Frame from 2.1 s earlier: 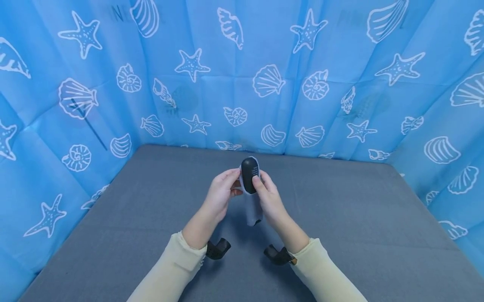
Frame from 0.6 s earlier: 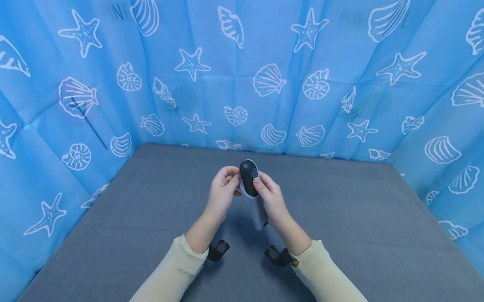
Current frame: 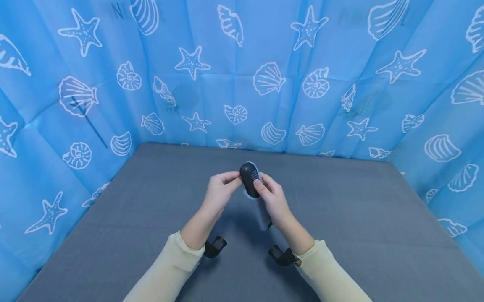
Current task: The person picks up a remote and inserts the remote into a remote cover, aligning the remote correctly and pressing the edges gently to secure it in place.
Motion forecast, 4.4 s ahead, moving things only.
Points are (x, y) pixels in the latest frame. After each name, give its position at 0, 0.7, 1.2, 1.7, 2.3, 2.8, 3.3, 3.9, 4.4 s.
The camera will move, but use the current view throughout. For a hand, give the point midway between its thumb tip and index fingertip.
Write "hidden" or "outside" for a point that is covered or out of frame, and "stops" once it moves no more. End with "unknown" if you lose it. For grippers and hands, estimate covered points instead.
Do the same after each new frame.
left hand: (249, 177) (249, 179) (250, 179) (252, 179) (248, 187) (249, 182) stops

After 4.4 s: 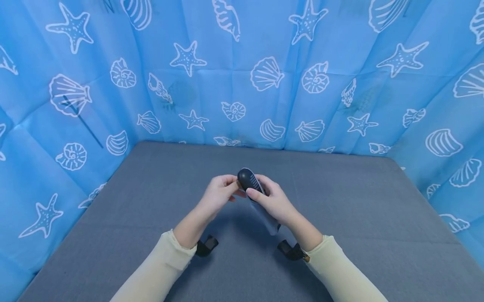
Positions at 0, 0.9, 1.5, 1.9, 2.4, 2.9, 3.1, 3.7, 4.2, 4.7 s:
left hand: (249, 182) (248, 183) (244, 186) (243, 187) (243, 187) (244, 189) (243, 190) (240, 189) stops

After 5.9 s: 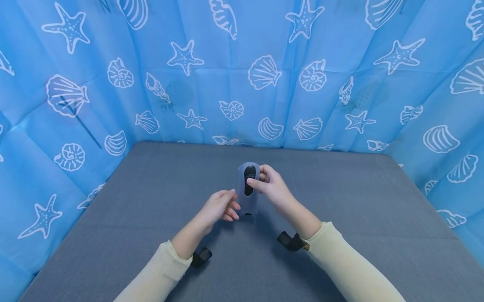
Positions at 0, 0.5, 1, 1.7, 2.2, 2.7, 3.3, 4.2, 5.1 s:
black remote control: (248, 190) (246, 182) (241, 188) (233, 192) (229, 190) (226, 188) (224, 183) (215, 170) (208, 171)
translucent silicone remote cover: (248, 192) (246, 184) (241, 187) (233, 192) (229, 190) (226, 188) (224, 183) (217, 172) (210, 172)
left hand: (242, 195) (240, 194) (243, 187) (229, 178) (223, 173) (219, 170) (221, 163) (215, 153) (204, 155)
right hand: (255, 178) (254, 175) (247, 189) (247, 203) (246, 205) (246, 204) (248, 198) (247, 191) (243, 190)

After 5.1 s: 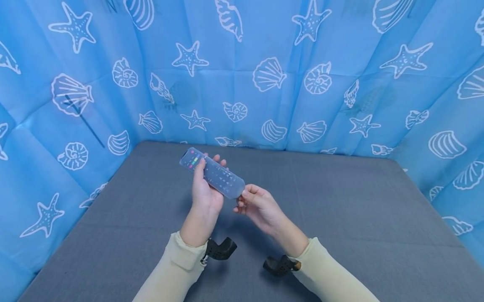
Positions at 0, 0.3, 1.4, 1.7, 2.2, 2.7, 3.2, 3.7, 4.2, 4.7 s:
black remote control: (212, 173) (213, 174) (204, 183) (203, 181) (205, 182) (205, 182) (205, 178) (204, 175) (208, 179) (212, 181)
translucent silicone remote cover: (213, 174) (214, 175) (206, 184) (206, 183) (207, 184) (207, 183) (207, 179) (205, 176) (209, 181) (213, 182)
right hand: (246, 193) (246, 194) (242, 200) (240, 208) (249, 198) (247, 194) (244, 192) (237, 204) (241, 209) (244, 206)

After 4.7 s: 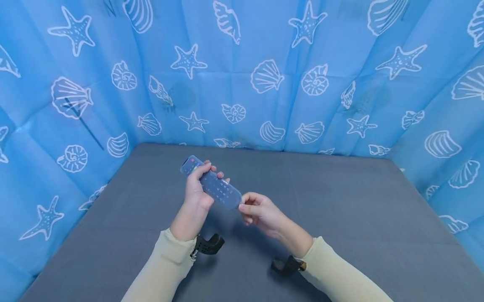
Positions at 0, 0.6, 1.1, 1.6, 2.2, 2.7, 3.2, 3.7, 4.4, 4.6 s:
black remote control: (211, 182) (217, 182) (223, 180) (235, 173) (235, 173) (234, 175) (227, 182) (228, 185) (232, 190) (232, 190)
translucent silicone remote cover: (212, 183) (217, 183) (224, 181) (235, 173) (235, 173) (234, 175) (227, 182) (227, 183) (232, 189) (231, 189)
left hand: (213, 163) (223, 163) (231, 163) (231, 173) (233, 174) (235, 176) (232, 177) (230, 175) (236, 179) (236, 178)
right hand: (243, 206) (243, 200) (245, 201) (251, 195) (250, 195) (252, 196) (247, 204) (245, 192) (245, 194) (244, 196)

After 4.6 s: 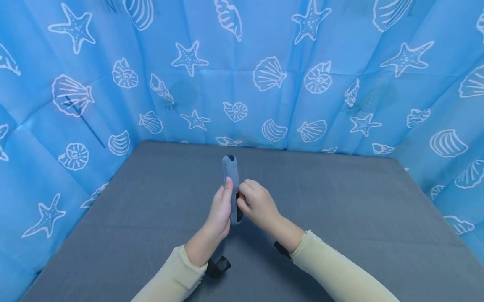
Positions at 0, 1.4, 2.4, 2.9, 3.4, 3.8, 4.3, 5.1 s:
black remote control: (233, 189) (228, 187) (227, 184) (228, 180) (226, 182) stops
left hand: (237, 178) (239, 178) (230, 170) (231, 174) (229, 177) (231, 176) (231, 181) (227, 176)
right hand: (245, 196) (243, 206) (240, 210) (242, 205) (239, 206) (236, 213) (237, 211) (239, 198)

